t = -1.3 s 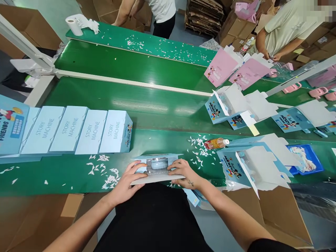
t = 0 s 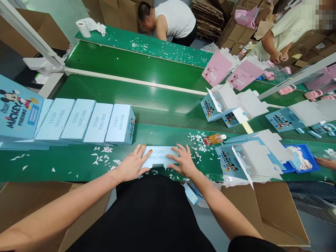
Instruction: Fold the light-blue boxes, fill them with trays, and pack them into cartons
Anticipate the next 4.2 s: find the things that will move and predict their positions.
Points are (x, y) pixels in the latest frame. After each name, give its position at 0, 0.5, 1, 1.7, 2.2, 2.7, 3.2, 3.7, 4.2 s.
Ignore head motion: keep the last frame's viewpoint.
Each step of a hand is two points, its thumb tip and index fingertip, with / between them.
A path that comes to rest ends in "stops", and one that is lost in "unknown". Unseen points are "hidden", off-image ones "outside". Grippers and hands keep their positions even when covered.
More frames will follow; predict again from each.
light-blue Mickey story machine box: (159, 156) (160, 155) (160, 156) (159, 155) (159, 156) (159, 156) (161, 156) (153, 143) (153, 144)
left hand: (151, 167)/(152, 151) (150, 162)/(152, 150) (148, 163)/(153, 151) (148, 163)/(157, 156) (147, 163)/(156, 156) (148, 167)/(157, 156) (145, 163)/(157, 156) (147, 158)/(147, 146) (144, 158)/(146, 146)
right hand: (169, 165)/(168, 156) (152, 163)/(151, 161) (188, 138)/(187, 129) (172, 163)/(165, 158) (174, 162)/(165, 158) (173, 162)/(164, 157) (174, 164)/(164, 156) (166, 146)/(161, 151) (161, 141)/(157, 153)

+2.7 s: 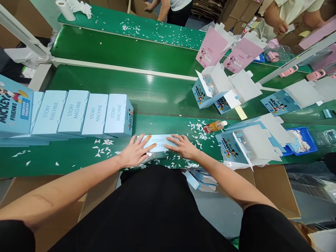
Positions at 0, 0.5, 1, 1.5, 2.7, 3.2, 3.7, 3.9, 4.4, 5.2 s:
light-blue Mickey story machine box: (160, 144) (161, 144) (153, 132) (153, 133) (149, 133) (149, 132) (148, 132) (136, 132) (103, 124) (34, 106)
light-blue Mickey story machine box: (211, 87) (211, 87) (211, 87) (211, 87) (211, 87) (211, 87) (211, 87) (211, 87) (186, 79) (162, 150)
left hand: (149, 155)/(157, 144) (146, 152)/(157, 144) (148, 147)/(146, 136) (145, 147)/(145, 136) (144, 151)/(145, 136) (144, 150)/(144, 136) (141, 149)/(144, 135) (125, 146)/(123, 130) unknown
right hand: (174, 150)/(165, 146) (175, 151)/(164, 144) (165, 134)/(161, 140) (160, 130)/(158, 142) (144, 146)/(147, 155) (144, 147)/(147, 156) (149, 136)/(151, 142) (180, 97)/(185, 93) (188, 92)/(186, 90) (182, 168)/(174, 165)

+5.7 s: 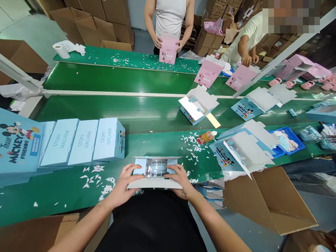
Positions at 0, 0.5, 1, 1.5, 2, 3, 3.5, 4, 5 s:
light-blue Mickey story machine box: (155, 172) (156, 168) (157, 170) (158, 167) (159, 168) (157, 168) (157, 169) (155, 168) (152, 158)
left hand: (139, 184)/(145, 179) (142, 166)/(133, 161) (134, 172)/(144, 166) (147, 178)/(148, 165) (147, 178)/(147, 165) (145, 179)/(154, 167) (144, 179)/(154, 170) (135, 181)/(152, 170) (145, 178)/(151, 166)
right hand: (167, 188)/(165, 177) (171, 165)/(178, 159) (180, 169)/(174, 169) (169, 176)/(164, 171) (146, 178)/(147, 177) (171, 176)/(170, 164) (171, 178)/(164, 171) (174, 174)/(161, 167) (162, 155)/(160, 164)

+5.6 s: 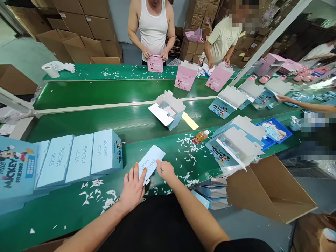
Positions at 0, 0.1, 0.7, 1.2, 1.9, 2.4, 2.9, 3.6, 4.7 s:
light-blue Mickey story machine box: (150, 162) (148, 161) (145, 159) (145, 162) (145, 161) (145, 161) (144, 161) (13, 142) (26, 155)
light-blue Mickey story machine box: (167, 111) (167, 111) (167, 111) (167, 111) (167, 111) (167, 111) (167, 111) (144, 110) (149, 164)
left hand: (144, 185)/(146, 169) (144, 185)/(144, 169) (144, 184)/(143, 167) (145, 184)/(143, 167) (144, 183)/(142, 167) (144, 183)/(143, 167) (141, 181)/(141, 166) (29, 164)/(5, 152) (137, 186)/(127, 168)
right hand: (157, 161)/(157, 170) (156, 161)/(156, 167) (152, 159)/(154, 164) (152, 173)/(152, 183) (144, 177)/(149, 188) (145, 177)/(147, 187) (146, 175)/(149, 181) (156, 130)/(158, 118) unknown

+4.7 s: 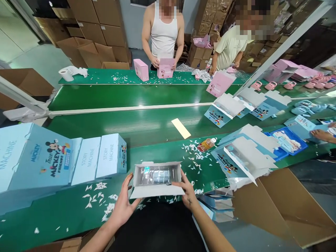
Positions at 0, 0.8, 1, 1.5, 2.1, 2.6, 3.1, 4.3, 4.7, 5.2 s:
light-blue Mickey story machine box: (157, 178) (154, 189) (153, 188) (149, 188) (153, 192) (149, 196) (152, 203) (154, 195) (149, 189) (150, 188)
left hand: (140, 194)/(132, 175) (142, 205)/(147, 202) (142, 200)/(146, 200) (143, 184)/(136, 174) (146, 206)/(147, 185) (146, 196)/(150, 180) (146, 197)/(149, 180) (141, 200)/(151, 192) (144, 201)/(158, 187) (148, 204)/(160, 189)

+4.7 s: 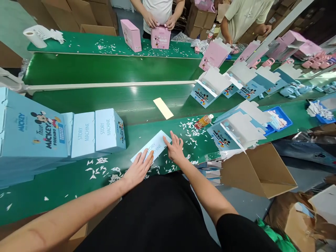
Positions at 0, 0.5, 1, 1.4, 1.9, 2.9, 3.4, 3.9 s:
left hand: (144, 170)/(157, 158) (148, 172)/(159, 159) (149, 172)/(157, 158) (148, 171)/(156, 158) (149, 171)/(156, 158) (149, 164)/(143, 148) stops
right hand: (171, 149)/(163, 137) (169, 145)/(165, 150) (162, 146)/(162, 156) (161, 146)/(164, 156) (163, 146)/(162, 155) (147, 159)/(151, 170) stops

